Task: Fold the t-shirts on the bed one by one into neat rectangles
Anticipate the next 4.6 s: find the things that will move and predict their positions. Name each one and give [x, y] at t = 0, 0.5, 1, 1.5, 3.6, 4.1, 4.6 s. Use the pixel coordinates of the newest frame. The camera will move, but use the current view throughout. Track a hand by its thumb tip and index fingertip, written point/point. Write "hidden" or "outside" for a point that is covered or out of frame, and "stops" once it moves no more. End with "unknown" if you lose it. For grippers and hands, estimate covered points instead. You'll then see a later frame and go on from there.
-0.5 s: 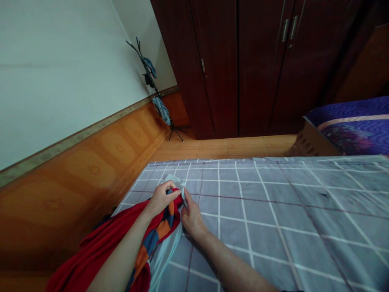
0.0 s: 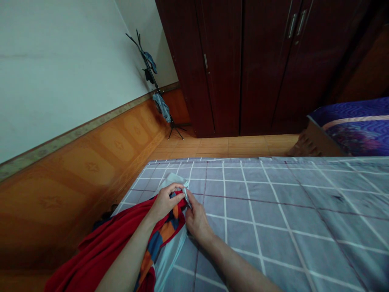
red t-shirt with cartoon eyes: [103, 247] [105, 246] [105, 246] [107, 246] hidden hidden [93, 236]
bundle of navy and orange-striped shirts: [158, 242] [159, 240] [157, 237] [157, 233] hidden hidden [98, 234]
pale blue t-shirt: [170, 251] [171, 249] [173, 245] [175, 243] hidden hidden [143, 183]
left hand: [183, 194]/[185, 188] [182, 193]/[183, 195] stops
right hand: [189, 212]/[183, 188] [187, 202]/[181, 193] [195, 193]/[188, 187] [199, 189]/[196, 190] [233, 205]/[227, 201] stops

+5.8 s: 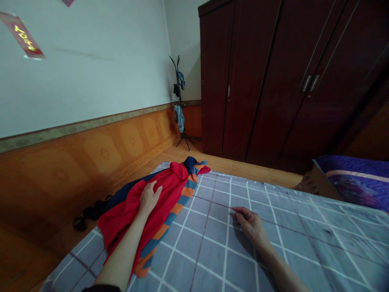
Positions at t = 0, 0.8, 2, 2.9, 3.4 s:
red t-shirt with cartoon eyes: [146, 209] [150, 235] [168, 242] [187, 238] [186, 238]
left hand: [160, 186]/[158, 181] [194, 225]/[197, 219] [196, 235]/[198, 230] [210, 254]/[213, 261] [197, 258]/[199, 241]
right hand: [236, 214]/[232, 211] [227, 219]/[224, 214] [218, 225]/[218, 230] [232, 238]/[220, 208] [218, 239]/[211, 223]

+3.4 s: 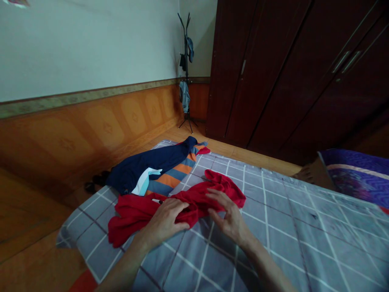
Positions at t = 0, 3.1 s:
red t-shirt with cartoon eyes: [179, 206] outside
left hand: [187, 222]/[191, 210] outside
right hand: [208, 210]/[203, 196] outside/[325, 235]

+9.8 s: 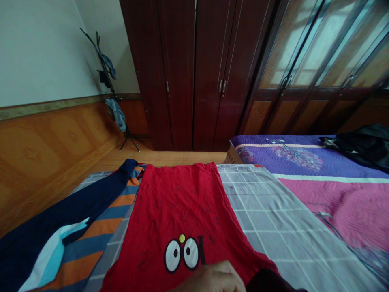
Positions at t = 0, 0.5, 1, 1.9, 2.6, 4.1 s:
red t-shirt with cartoon eyes: [182, 227] [182, 227] [183, 209] [185, 202] [181, 204] [182, 207]

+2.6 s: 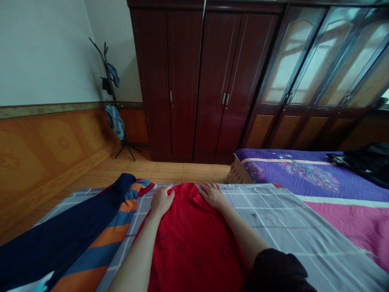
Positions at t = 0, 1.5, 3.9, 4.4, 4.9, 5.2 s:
red t-shirt with cartoon eyes: [191, 242] [193, 249] [192, 246] [194, 249] stops
left hand: [172, 191]/[172, 188] [162, 190]/[159, 188] unknown
right hand: [201, 190]/[201, 184] [213, 199]/[216, 199] [237, 184]/[235, 184] [238, 187]/[237, 185] [218, 198]/[215, 186] [214, 196]/[218, 186]

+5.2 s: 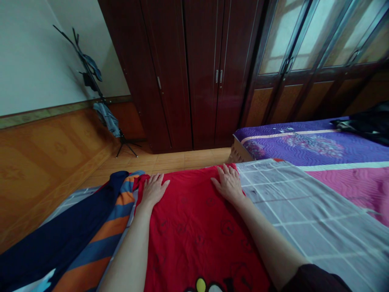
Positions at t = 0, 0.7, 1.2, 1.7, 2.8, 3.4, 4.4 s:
red t-shirt with cartoon eyes: [196, 231] [191, 242] [185, 257] [188, 256] [192, 254] [200, 264] [193, 266]
left hand: [169, 181]/[164, 175] [126, 264]/[117, 269] outside [113, 285]/[116, 275] [208, 222]/[197, 202] [206, 223]/[196, 203] [214, 235]/[208, 210]
right hand: [212, 178]/[216, 168] [206, 183]/[209, 174] [205, 187]/[208, 182] [203, 189]/[206, 181] [215, 183]/[217, 177] [302, 282]/outside outside

